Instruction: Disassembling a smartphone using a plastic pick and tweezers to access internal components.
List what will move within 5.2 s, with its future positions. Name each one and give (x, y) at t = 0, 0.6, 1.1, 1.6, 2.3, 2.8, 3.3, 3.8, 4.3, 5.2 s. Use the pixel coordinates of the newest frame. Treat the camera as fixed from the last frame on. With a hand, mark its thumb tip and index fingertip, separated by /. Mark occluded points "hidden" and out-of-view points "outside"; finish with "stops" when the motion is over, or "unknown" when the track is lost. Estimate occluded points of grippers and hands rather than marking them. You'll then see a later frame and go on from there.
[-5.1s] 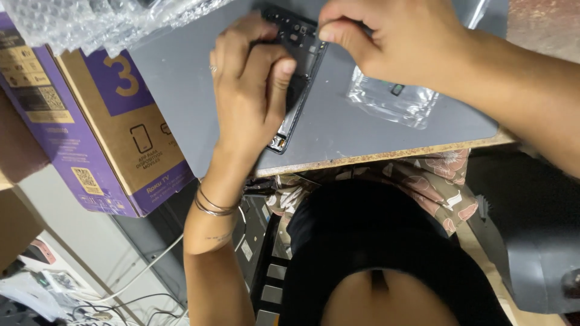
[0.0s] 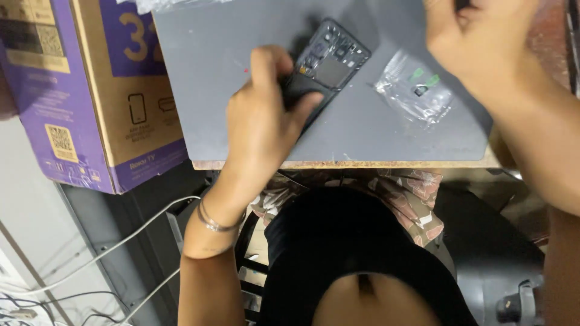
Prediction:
opened black smartphone: (317, 77) (279, 90) (274, 97) (313, 121) (311, 118) (293, 118) (276, 115) (294, 131) (300, 130) (306, 100)
small gray pry pick: hidden hidden (393, 68) (381, 65) (365, 108) (364, 88) (362, 90) (361, 91) (360, 93) (346, 60)
left hand: (309, 96)/(285, 74) (277, 97)/(280, 98) (261, 120)/(240, 106) (296, 133)/(286, 104) (297, 125)/(293, 102) (278, 123)/(269, 100) (261, 116)/(252, 97) (280, 137)/(273, 113) (287, 137)/(277, 115) (309, 112)/(311, 81)

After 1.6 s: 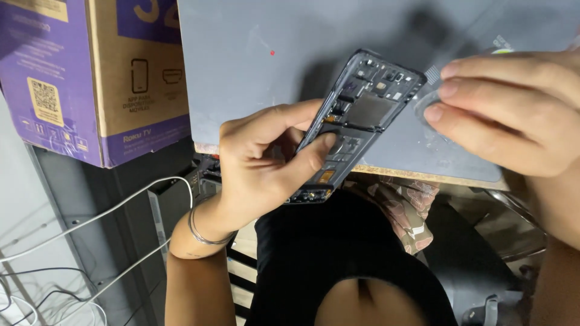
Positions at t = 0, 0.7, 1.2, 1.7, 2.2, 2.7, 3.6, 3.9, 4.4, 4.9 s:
opened black smartphone: (353, 127) (349, 123) (325, 120) (302, 112) (324, 134) (330, 133) (330, 99) stops
small gray pry pick: (433, 75) (405, 120) (407, 97) (405, 99) (403, 100) (401, 102) (384, 63) (386, 56) (379, 62) (379, 59)
left hand: (331, 138)/(326, 104) (332, 129)/(332, 102) (307, 122)/(301, 96) (285, 112)/(279, 89) (307, 139)/(303, 111) (314, 139)/(308, 113) (329, 112)/(340, 79) (321, 108)/(337, 79) stops
right hand: (429, 106)/(432, 107) (435, 101)/(411, 108) (412, 76)/(405, 85) (428, 49)/(420, 65) (428, 84)/(413, 96) (404, 103)/(403, 86) (387, 62)/(392, 55) (394, 47)/(392, 52) (390, 49)/(392, 58) (400, 47)/(393, 64)

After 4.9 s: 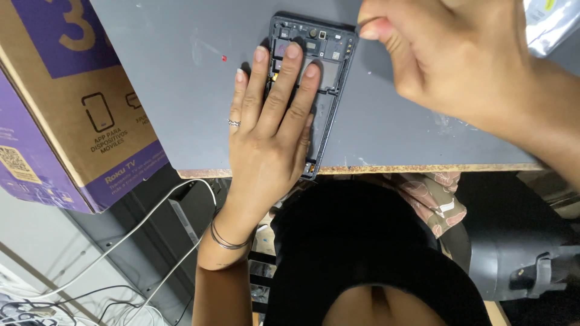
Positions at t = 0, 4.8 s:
left hand: (305, 109)/(312, 71) (320, 96)/(303, 44)

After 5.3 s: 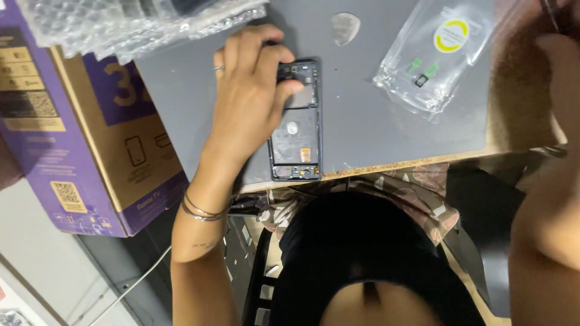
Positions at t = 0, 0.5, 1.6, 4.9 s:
opened black smartphone: (295, 120) (289, 129) (252, 131) (248, 129)
metal tweezers: (552, 14) hidden (346, 93) (406, 81)
left hand: (307, 83)/(286, 60) (277, 71)/(294, 67) (255, 82)/(279, 98) (250, 75)/(281, 95)
right hand: (549, 34)/(543, 31) (511, 67)/(504, 77) (353, 85)/(350, 78) (423, 74)/(404, 68)

